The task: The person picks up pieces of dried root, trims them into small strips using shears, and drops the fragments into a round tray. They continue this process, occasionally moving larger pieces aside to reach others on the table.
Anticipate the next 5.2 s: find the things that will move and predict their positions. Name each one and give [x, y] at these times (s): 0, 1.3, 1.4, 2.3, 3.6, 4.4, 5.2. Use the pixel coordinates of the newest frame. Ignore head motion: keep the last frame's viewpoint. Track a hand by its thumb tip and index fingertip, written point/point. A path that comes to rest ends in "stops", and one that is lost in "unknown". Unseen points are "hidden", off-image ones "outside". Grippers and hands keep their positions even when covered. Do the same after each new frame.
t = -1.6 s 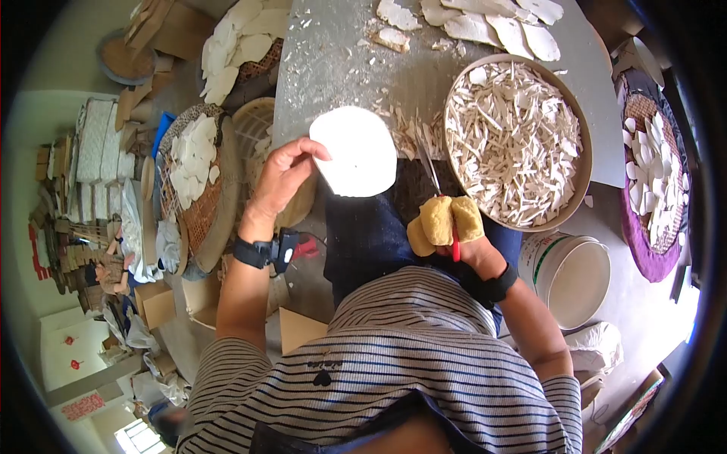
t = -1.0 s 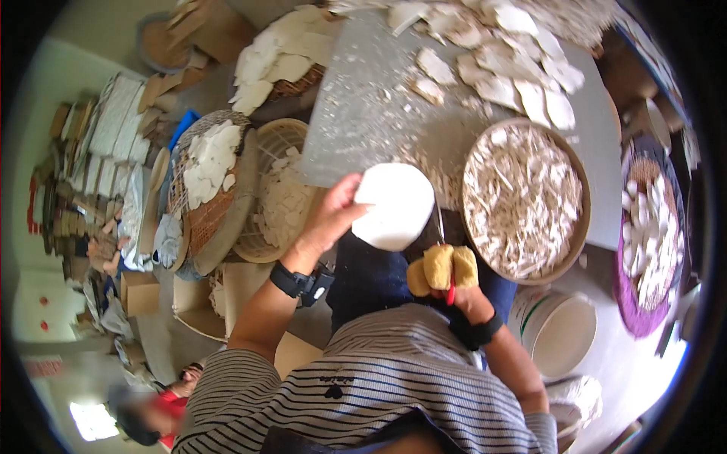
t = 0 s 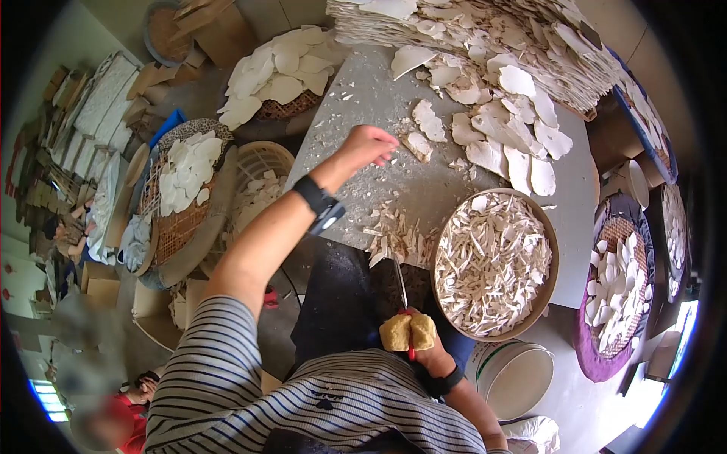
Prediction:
shears with padded red handles: [406, 311] [400, 300] [405, 300] [395, 296] stops
small brown-edged root piece: [418, 145] [354, 250] [357, 252] [377, 260] [387, 260] stops
left hand: [392, 145]/[393, 147] [351, 255]/[356, 244] [353, 255]/[356, 245] [373, 265]/[375, 246] [383, 261]/[386, 242] [378, 253]/[370, 240] [381, 251]/[379, 241]
right hand: [391, 344]/[395, 316] [387, 328]/[387, 308] [388, 325]/[388, 307] [378, 315]/[377, 299] [381, 320]/[382, 308] [376, 323]/[377, 307] [377, 317]/[373, 306]

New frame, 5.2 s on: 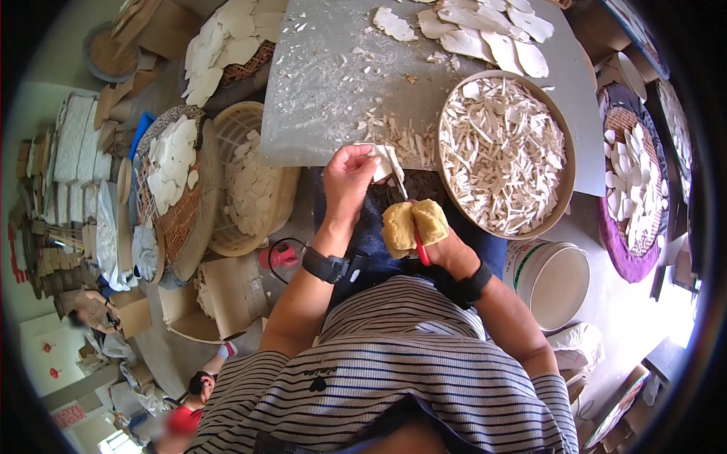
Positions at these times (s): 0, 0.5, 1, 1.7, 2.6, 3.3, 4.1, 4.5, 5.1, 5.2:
shears with padded red handles: [408, 204] [414, 215] [408, 221] [401, 233] [423, 209] [416, 183] [413, 191] [418, 196] stops
jagged oblong root slice: [394, 24] [394, 24] [393, 22] [339, 46] [361, 139] [388, 141] [381, 142] [386, 158] [382, 162] [379, 160]
left hand: [376, 159]/[372, 149] [290, 154]/[291, 142] [402, 29]/[382, 8] [333, 63]/[340, 57] [342, 148]/[327, 126] [377, 143]/[366, 129] [379, 144]/[364, 124] [384, 157]/[375, 134] [378, 165]/[372, 143] [374, 161]/[363, 141]
right hand: [393, 235]/[386, 223] [403, 247]/[403, 226] [409, 243]/[408, 230] [402, 256]/[401, 243] [409, 234]/[400, 222] [401, 210]/[395, 195] [397, 221]/[391, 205] [402, 226]/[397, 209] stops

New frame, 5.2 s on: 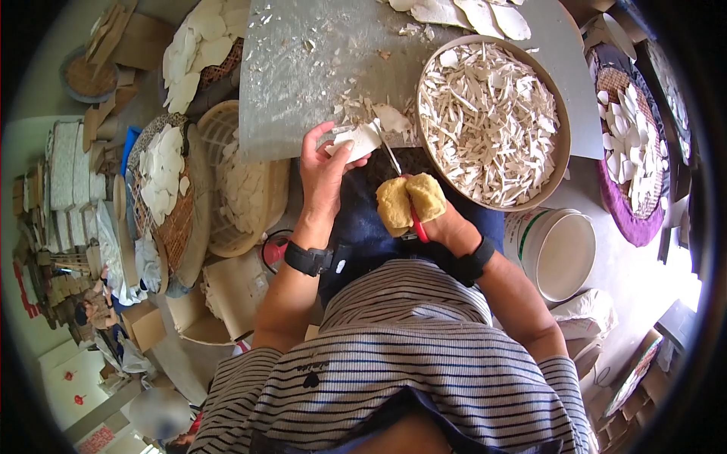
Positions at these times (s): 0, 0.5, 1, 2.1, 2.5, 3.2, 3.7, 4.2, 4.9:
shears with padded red handles: [402, 178] [393, 183] [396, 191] [406, 207] [429, 234] [444, 220] [438, 209] [437, 218] [437, 217]
jagged oblong root slice: [358, 142] [348, 138] [353, 152] [186, 266] hidden hidden hidden hidden hidden
left hand: [351, 144]/[337, 125] [345, 141]/[334, 119] [344, 149]/[342, 125] [189, 260]/[195, 251] [274, 418]/[314, 416] outside [594, 435]/[610, 437] [448, 17]/[484, 4] outside
right hand: [395, 209]/[385, 195] [385, 214]/[378, 193] [388, 226]/[387, 209] [391, 225]/[388, 217] [402, 230]/[395, 220] [438, 225]/[427, 222] [439, 216]/[433, 219] [435, 223]/[432, 222] [433, 224]/[430, 222]

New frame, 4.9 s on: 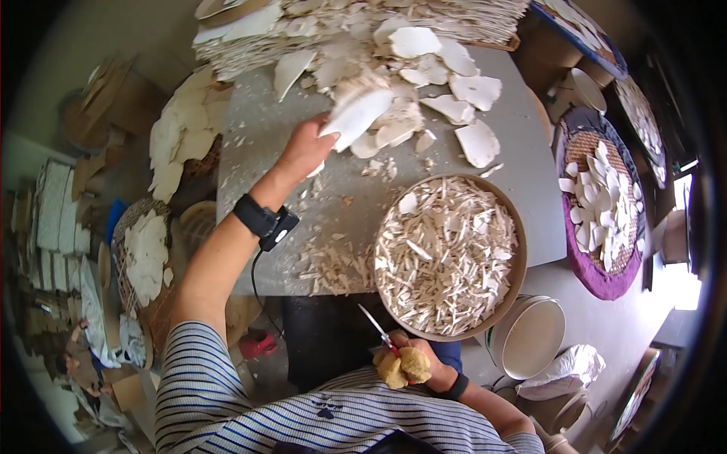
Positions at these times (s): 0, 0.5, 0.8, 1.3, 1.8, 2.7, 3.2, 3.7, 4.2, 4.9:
shears with padded red handles: [393, 348] [380, 352] [378, 354] [380, 357] [369, 341] [368, 318] [367, 321] [363, 338] [367, 354] [374, 329]
large broad white root slice: [357, 117] [272, 188] [274, 197] [258, 219] [289, 282] [317, 273] [306, 265] [299, 294] [301, 308] [312, 319]
left hand: [335, 136]/[345, 122] [262, 204]/[270, 203] [253, 199]/[241, 181] [233, 211]/[232, 202] [266, 308]/[258, 283] [303, 293]/[298, 268] [286, 271]/[289, 268] [278, 292]/[284, 297] [274, 304]/[275, 297] [293, 337]/[272, 312]
right hand: [389, 355]/[387, 353] [376, 361]/[374, 362] [373, 363]/[371, 363] [374, 365]/[374, 365] [364, 363]/[357, 349] [363, 340]/[357, 321] [369, 339]/[355, 325] [366, 361]/[352, 343] [372, 376]/[361, 352] [362, 349]/[355, 337]

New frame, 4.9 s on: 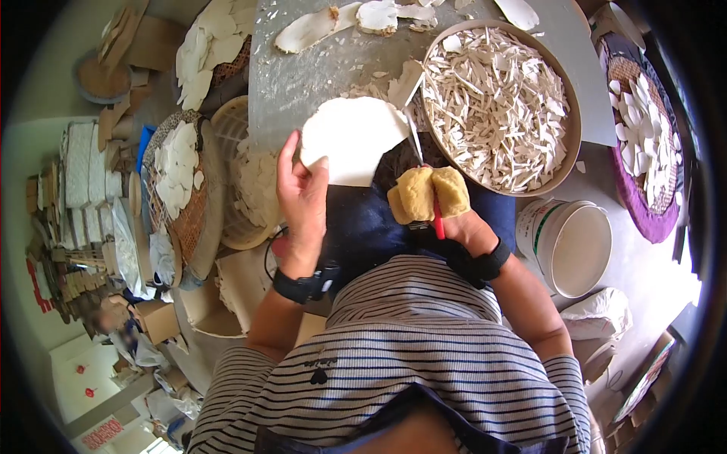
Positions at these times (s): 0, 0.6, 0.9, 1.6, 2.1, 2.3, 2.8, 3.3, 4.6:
large broad white root slice: [351, 138] [354, 130] [349, 118] [359, 127] [360, 138] [367, 143] [368, 146] [366, 156] [359, 137]
left hand: [327, 161]/[304, 133] [345, 146]/[309, 112] [349, 136]/[308, 108] [355, 138]/[327, 101] [357, 146]/[339, 106] [360, 145]/[345, 103] [363, 149]/[339, 114] [363, 160]/[355, 119] [343, 141]/[328, 114]
right hand: [409, 197]/[401, 181] [410, 203]/[399, 190] [403, 207]/[396, 188] [403, 197]/[397, 183] [403, 198]/[397, 187] [404, 199]/[399, 185] [407, 204]/[397, 189] [407, 213]/[402, 198] [416, 204]/[407, 192]

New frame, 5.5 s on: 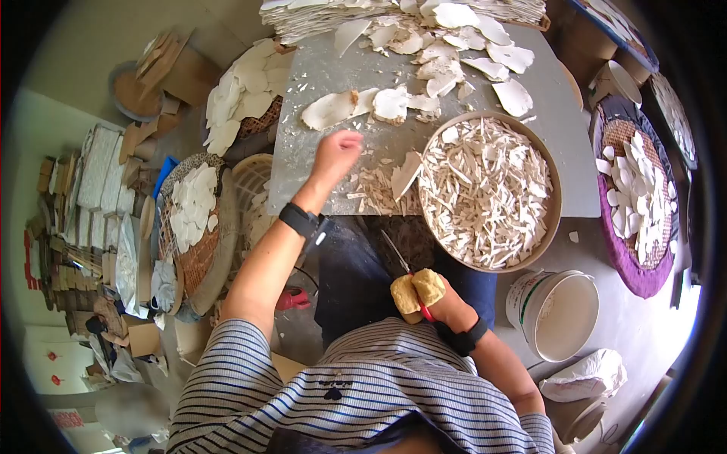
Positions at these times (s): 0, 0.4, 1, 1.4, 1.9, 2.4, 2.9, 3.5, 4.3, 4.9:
shears with padded red handles: [410, 276] [405, 272] [402, 273] [400, 275] [410, 287] [400, 288] [413, 274] [423, 266] [402, 243] [399, 230]
oval root slice with brown tip: [329, 109] [332, 109] [264, 235] hidden hidden hidden hidden hidden hidden hidden
angular root offcut: [406, 174] [406, 174] [406, 174] [406, 174] [386, 167] [199, 351] hidden hidden hidden hidden
rough roundish root slice: [390, 104] [390, 104] [390, 104] [390, 104] [390, 104] [390, 104] [390, 104] [360, 147] [376, 202] [378, 202]
left hand: [359, 147]/[358, 139] [317, 117]/[303, 116] [246, 250]/[240, 242] [209, 286]/[213, 282] [381, 185]/[377, 169] [199, 297]/[203, 292] [382, 115]/[366, 107] [344, 148]/[342, 139] [363, 212]/[357, 187] [365, 204]/[367, 185]
right hand: [404, 299]/[404, 288] [401, 296]/[402, 285] [405, 278]/[396, 281] [402, 290]/[396, 284] [403, 296]/[399, 294] [398, 306]/[395, 298] [415, 285]/[408, 280] [423, 265]/[417, 269] [392, 268]/[384, 258] [388, 256]/[383, 244]

